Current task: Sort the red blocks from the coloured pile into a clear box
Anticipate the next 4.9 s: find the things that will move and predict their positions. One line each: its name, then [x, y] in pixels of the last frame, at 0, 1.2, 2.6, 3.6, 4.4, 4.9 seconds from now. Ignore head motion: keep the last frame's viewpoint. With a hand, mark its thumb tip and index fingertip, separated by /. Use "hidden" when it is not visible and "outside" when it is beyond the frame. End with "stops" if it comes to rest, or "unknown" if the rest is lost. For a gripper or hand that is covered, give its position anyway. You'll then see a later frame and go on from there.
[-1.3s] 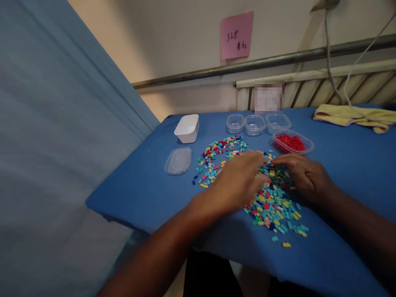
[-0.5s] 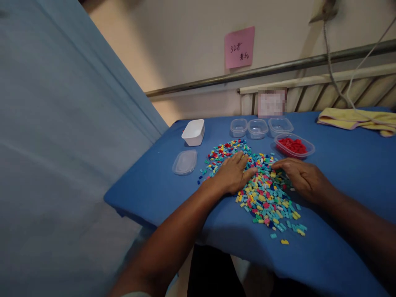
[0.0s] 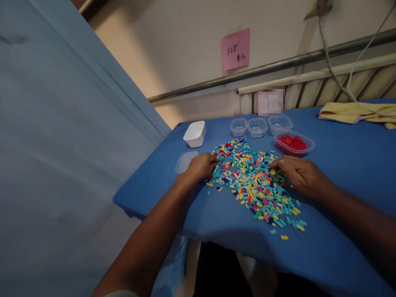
left hand: [212, 164]/[217, 163] [214, 165]/[221, 166] [220, 165]/[222, 166] [219, 145]/[222, 146] [223, 159]/[227, 155] [214, 159]/[222, 157]

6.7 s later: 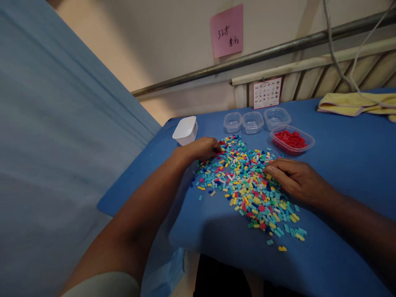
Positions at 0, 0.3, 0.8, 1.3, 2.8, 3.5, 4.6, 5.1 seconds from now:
left hand: [215, 156]/[220, 155] [213, 156]/[216, 155] [209, 154]/[214, 153] [212, 157]/[217, 158] [230, 153]/[234, 153] [249, 133]/[252, 134] [198, 158]/[203, 158] [200, 160]/[205, 159]

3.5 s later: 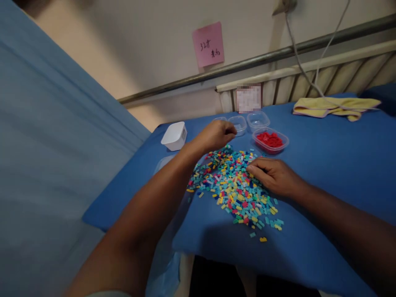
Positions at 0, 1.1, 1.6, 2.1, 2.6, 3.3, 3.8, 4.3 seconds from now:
small red blocks: hidden hidden hidden hidden [196, 166] [195, 159] [253, 135] hidden
left hand: [232, 137]/[234, 138] [187, 163]/[192, 163] [189, 165]/[194, 164] [191, 169]/[196, 168] [193, 170]/[196, 169] [193, 162]/[194, 162] [251, 141]/[252, 142] [224, 137]/[225, 138]

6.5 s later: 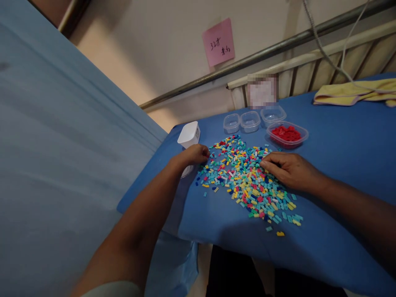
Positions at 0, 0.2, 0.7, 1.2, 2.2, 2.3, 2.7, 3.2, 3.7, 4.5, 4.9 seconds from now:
left hand: [205, 160]/[208, 158] [206, 160]/[208, 158] [213, 156]/[217, 156] [232, 144]/[232, 145] [215, 157]/[218, 157] [211, 159]/[214, 160] [216, 156]/[222, 155] [217, 156]/[220, 155] [220, 155]/[225, 156] [219, 152]/[221, 152] [220, 155]/[223, 154]

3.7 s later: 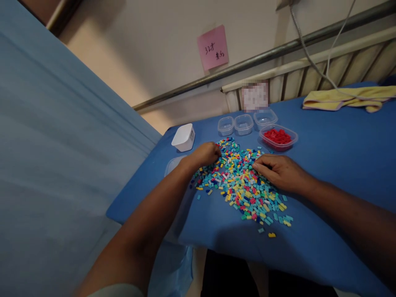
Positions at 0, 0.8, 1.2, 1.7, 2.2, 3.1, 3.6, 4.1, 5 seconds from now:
small red blocks: [216, 148] [216, 150] [216, 149] [216, 148] [262, 122] hidden hidden hidden hidden
left hand: [214, 157]/[220, 159] [213, 155]/[215, 155] [215, 158]/[218, 156] [215, 152]/[216, 153] [257, 126]/[262, 124] [214, 147]/[219, 147] [214, 148]/[221, 148] [212, 151]/[217, 151] [260, 127]/[263, 124]

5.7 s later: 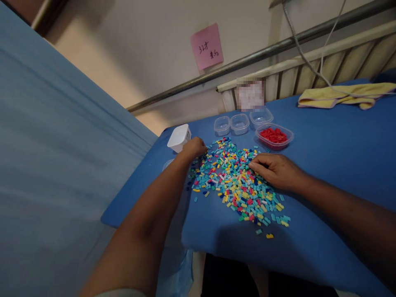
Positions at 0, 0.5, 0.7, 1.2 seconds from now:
left hand: [205, 151]/[204, 150] [206, 149]/[208, 148] [212, 143]/[215, 142] [222, 140]/[226, 138]

